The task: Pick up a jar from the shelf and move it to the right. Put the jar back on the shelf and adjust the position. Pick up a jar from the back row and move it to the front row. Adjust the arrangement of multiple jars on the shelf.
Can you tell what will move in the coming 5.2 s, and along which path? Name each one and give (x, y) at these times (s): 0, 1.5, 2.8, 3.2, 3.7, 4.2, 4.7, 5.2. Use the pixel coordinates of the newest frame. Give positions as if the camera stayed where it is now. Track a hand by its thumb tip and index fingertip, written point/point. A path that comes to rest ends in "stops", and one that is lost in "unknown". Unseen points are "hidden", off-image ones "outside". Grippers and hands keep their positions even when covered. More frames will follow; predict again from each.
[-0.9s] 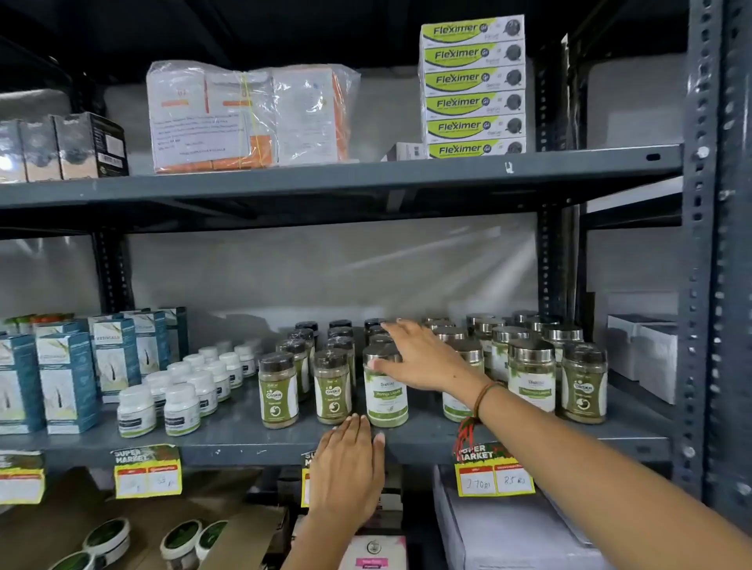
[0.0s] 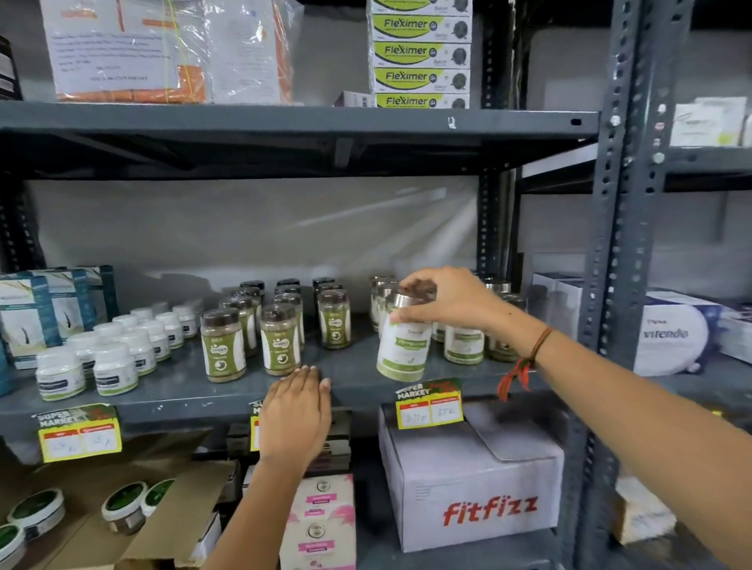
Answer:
steel-lidded jar with white and green label: (405, 335) (540, 327) (540, 327) (540, 327) (540, 327) (540, 327) (549, 330) (530, 324)
dark-lidded jar with olive green label: (504, 338) (504, 338) (377, 252) (344, 329) stops
right hand: (389, 317)/(398, 289) (501, 272)/(515, 255) (373, 251)/(374, 218) (337, 322)/(333, 293) (331, 319)/(330, 284) (454, 266)/(450, 253) (522, 297)/(540, 294) (506, 302)/(513, 295)

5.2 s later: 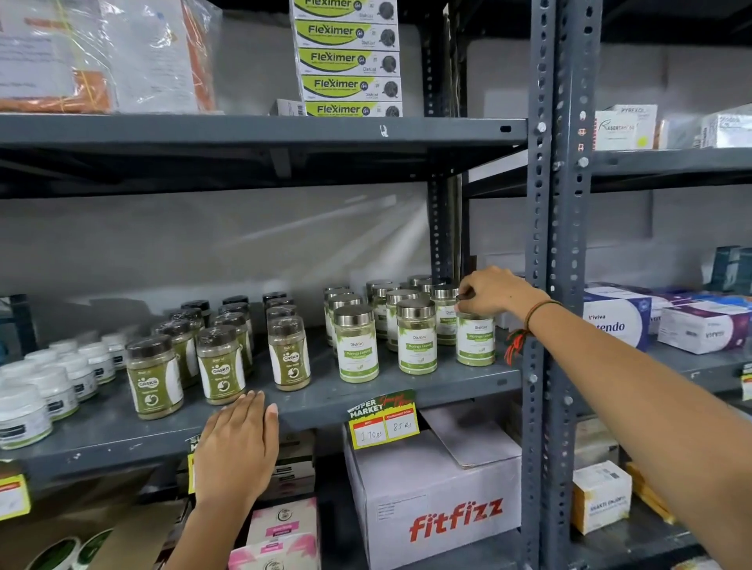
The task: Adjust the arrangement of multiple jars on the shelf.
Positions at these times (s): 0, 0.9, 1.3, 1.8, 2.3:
right hand: (455, 308)/(462, 300) (405, 325)/(401, 298) (400, 325)/(397, 293) (276, 337)/(276, 304) (263, 346)/(278, 318)

